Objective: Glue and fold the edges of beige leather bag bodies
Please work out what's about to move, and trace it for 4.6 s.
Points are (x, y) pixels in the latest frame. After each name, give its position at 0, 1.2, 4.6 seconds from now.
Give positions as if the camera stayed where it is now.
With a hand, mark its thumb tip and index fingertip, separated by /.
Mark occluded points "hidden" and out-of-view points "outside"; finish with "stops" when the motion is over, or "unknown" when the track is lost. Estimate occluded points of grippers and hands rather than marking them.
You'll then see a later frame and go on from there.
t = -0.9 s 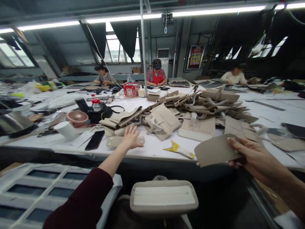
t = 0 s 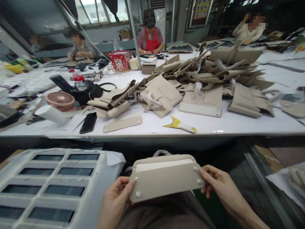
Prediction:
beige leather base panel with studs: (167, 181) (168, 168) (165, 170)
beige leather bag body: (163, 162) (163, 162) (158, 189)
left hand: (135, 180)/(136, 183) (138, 162)/(131, 173) (136, 168)/(148, 164)
right hand: (199, 170)/(199, 178) (194, 161)/(198, 171) (196, 163)/(187, 153)

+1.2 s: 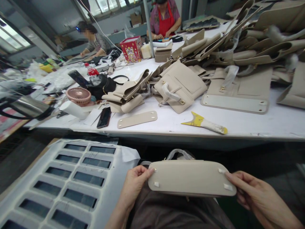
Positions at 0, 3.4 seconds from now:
beige leather bag body: (183, 199) (191, 194)
left hand: (155, 167)/(148, 177) (153, 172)/(166, 170)
right hand: (228, 174)/(233, 186) (231, 177)/(218, 163)

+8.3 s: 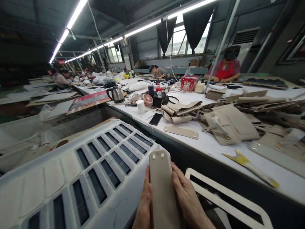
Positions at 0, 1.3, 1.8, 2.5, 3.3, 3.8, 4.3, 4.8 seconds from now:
beige leather base panel with studs: (163, 191) (167, 202) (163, 214) (164, 205) (166, 217) (162, 221) outside (170, 228)
beige leather bag body: (175, 204) (159, 219) (152, 220) (165, 223) outside (160, 208) (163, 199) (177, 197)
right hand: (173, 171)/(170, 161) (204, 225)/(196, 198) (177, 194)/(172, 189) (170, 185)/(170, 188) (168, 180)/(163, 172) (172, 213)/(163, 217) outside (174, 207)/(179, 215)

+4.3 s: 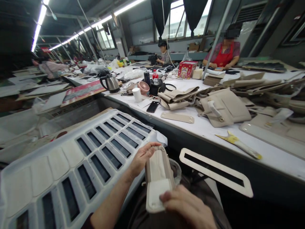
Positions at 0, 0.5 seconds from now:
beige leather base panel with studs: (160, 200) (165, 191)
beige leather bag body: (159, 170) (171, 168)
left hand: (154, 148)/(160, 147) (150, 156)/(160, 147)
right hand: (171, 203)/(167, 194) (169, 177)/(172, 182)

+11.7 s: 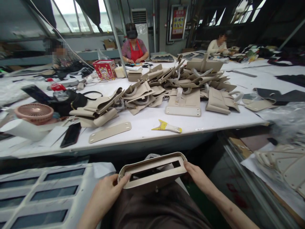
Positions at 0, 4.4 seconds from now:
beige leather bag body: (153, 183) outside
cream slotted oval template: (153, 170) outside
right hand: (183, 162)/(181, 171) outside

